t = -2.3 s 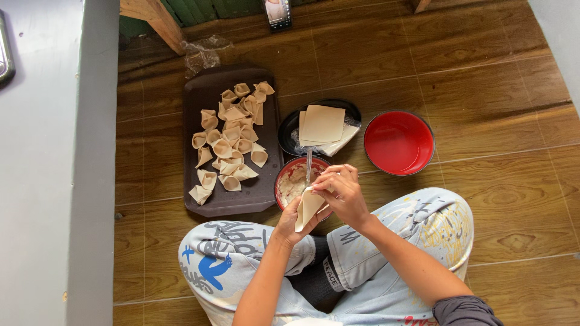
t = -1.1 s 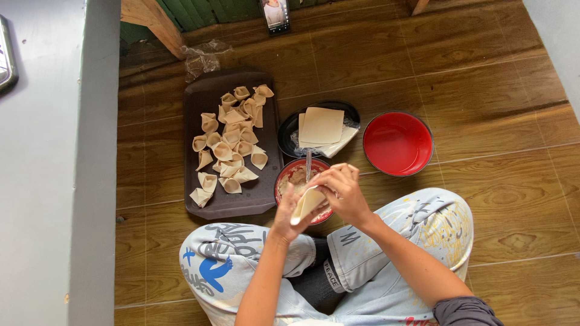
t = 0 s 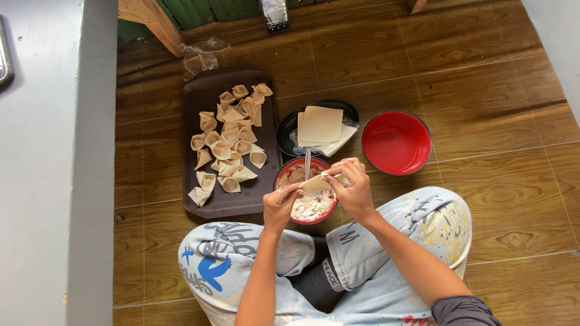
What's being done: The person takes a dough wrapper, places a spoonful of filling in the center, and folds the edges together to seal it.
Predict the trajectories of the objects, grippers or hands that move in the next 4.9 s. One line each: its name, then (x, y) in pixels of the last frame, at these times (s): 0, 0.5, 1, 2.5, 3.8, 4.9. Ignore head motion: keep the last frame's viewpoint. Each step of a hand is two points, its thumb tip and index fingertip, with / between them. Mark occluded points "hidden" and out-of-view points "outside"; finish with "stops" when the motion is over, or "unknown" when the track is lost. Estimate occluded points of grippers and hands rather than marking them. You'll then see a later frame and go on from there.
folded dumpling wrapper: (314, 185) (309, 192) (305, 188) (307, 184) (305, 191) (308, 204)
left hand: (300, 191)/(301, 183) (314, 204)/(311, 188) (295, 188)/(298, 186) (300, 202)/(300, 196) (300, 200)/(302, 198) (308, 198)/(310, 202)
right hand: (323, 178)/(327, 174) (313, 195)/(319, 191) (314, 193)/(312, 176) (324, 180)/(320, 176) (318, 195)/(319, 190) (311, 191)/(313, 190)

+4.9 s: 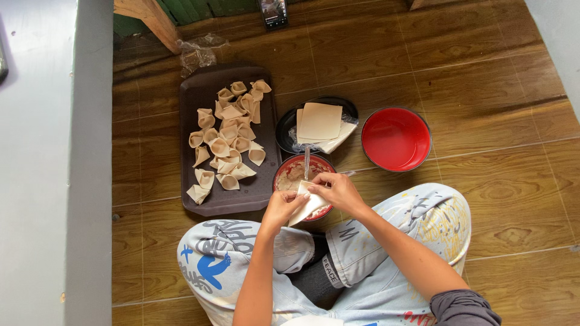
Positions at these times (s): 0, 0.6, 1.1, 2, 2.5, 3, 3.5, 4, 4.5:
folded dumpling wrapper: (307, 202) (302, 203) (313, 194) (302, 185) stops
left hand: (307, 197)/(309, 200) (303, 195)/(304, 194) (309, 196)/(313, 191) (295, 181)/(302, 177) (302, 185)/(307, 178) (301, 184)/(305, 178) (292, 180)/(296, 174) stops
right hand: (310, 189)/(312, 188) (312, 193)/(314, 191) (316, 176)/(321, 160) (315, 190)/(309, 180) (312, 191)/(310, 185) (313, 191)/(310, 185) (311, 178)/(314, 171) (309, 179)/(314, 177) (307, 178)/(307, 172)

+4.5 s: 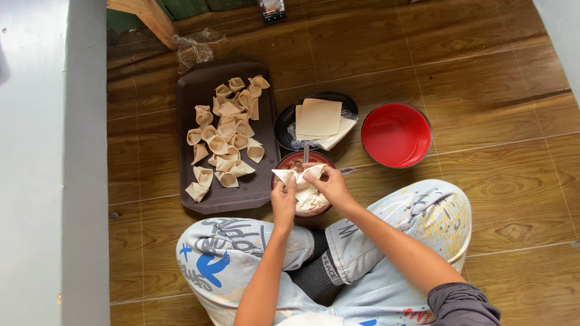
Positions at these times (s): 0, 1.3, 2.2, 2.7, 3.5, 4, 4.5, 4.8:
folded dumpling wrapper: (301, 180) (297, 185) (299, 183) (299, 193) (300, 195) (299, 188) (302, 183) (301, 181)
left hand: (292, 177)/(295, 170) (292, 180)/(293, 169) (276, 171)/(287, 162) (293, 179)/(302, 176) (298, 181)/(305, 179) (294, 176)/(302, 174) (292, 169)/(300, 167) (290, 165)/(304, 161)
right hand: (306, 176)/(306, 170) (305, 187)/(298, 178) (306, 183)/(305, 176) (307, 193)/(299, 186) (305, 198)/(296, 192) (356, 136)/(363, 135) (368, 139)/(371, 135) (297, 197)/(289, 178)

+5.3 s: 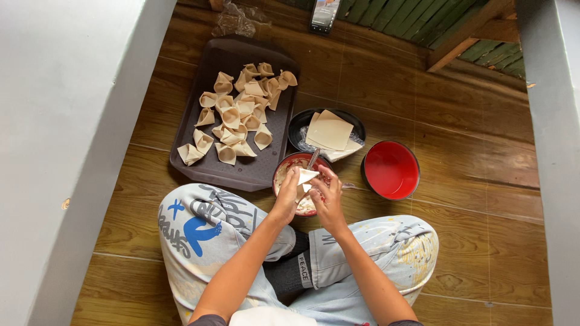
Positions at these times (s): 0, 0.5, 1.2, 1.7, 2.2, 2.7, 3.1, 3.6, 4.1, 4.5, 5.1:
left hand: (294, 169)/(305, 169) (301, 173)/(308, 174) (299, 172)/(310, 173) (304, 175)/(315, 177) (301, 175)/(312, 179) (288, 167)/(298, 169) (294, 172)/(306, 168) (296, 173)/(310, 169) (296, 170)/(305, 168) (301, 172)/(303, 171) (305, 177)/(308, 177)
right hand: (311, 189)/(310, 179) (310, 188)/(306, 175) (309, 198)/(309, 182) (316, 194)/(313, 188) (339, 173)/(342, 165) (383, 162)/(390, 160) (322, 188)/(304, 175) (324, 186)/(310, 170) (311, 184)/(314, 176) (311, 189)/(303, 184) (308, 195)/(302, 186)

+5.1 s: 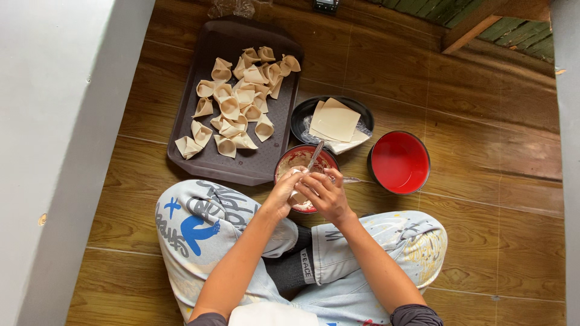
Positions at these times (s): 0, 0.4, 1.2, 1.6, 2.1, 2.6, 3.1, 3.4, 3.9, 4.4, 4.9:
folded dumpling wrapper: (298, 188) (297, 190) (303, 188) (302, 188) (303, 187) (299, 189) (300, 187) (302, 183) stops
left hand: (303, 172)/(306, 171) (302, 175)/(305, 168) (292, 162)/(307, 171) (293, 162)/(309, 169) (292, 165)/(304, 163) stops
right hand: (305, 191)/(297, 183) (302, 193)/(294, 185) (305, 180)/(307, 176) (305, 179)/(307, 172) (305, 176)/(305, 168) (305, 188)/(299, 172) (305, 183)/(304, 173) (309, 181)/(306, 172) (313, 178)/(314, 170) (311, 181)/(312, 173) (312, 180)/(313, 165)

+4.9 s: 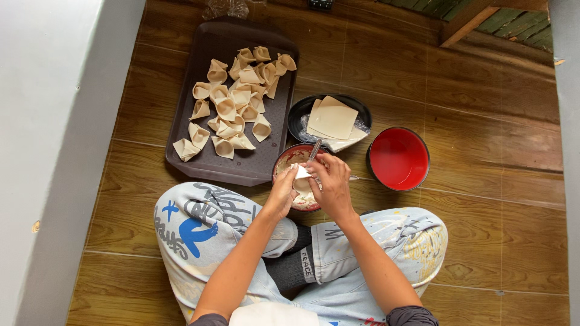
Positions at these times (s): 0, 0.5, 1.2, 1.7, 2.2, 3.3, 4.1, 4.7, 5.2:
folded dumpling wrapper: (303, 178) (302, 180) (300, 179) (298, 174) (258, 133) (257, 128) stops
stack of square dough wrappers: (333, 119) (333, 119) (333, 119) (333, 119) (333, 119) (324, 118) (296, 132) (283, 172) (284, 174)
left hand: (294, 166)/(306, 165) (293, 167)/(305, 166) (289, 165)/(300, 163) (287, 162)/(298, 161) (251, 154)/(249, 150) (253, 150)/(256, 149) (262, 152)/(291, 144) (265, 154)/(293, 142) (269, 156)/(295, 145)
right hand: (310, 180)/(310, 164) (305, 181)/(303, 174) (311, 178)/(304, 170) (307, 174)/(304, 160) (266, 130)/(265, 125) (333, 121)/(330, 116) (319, 159)/(312, 154) (279, 203)/(287, 186) (282, 202)/(286, 188)

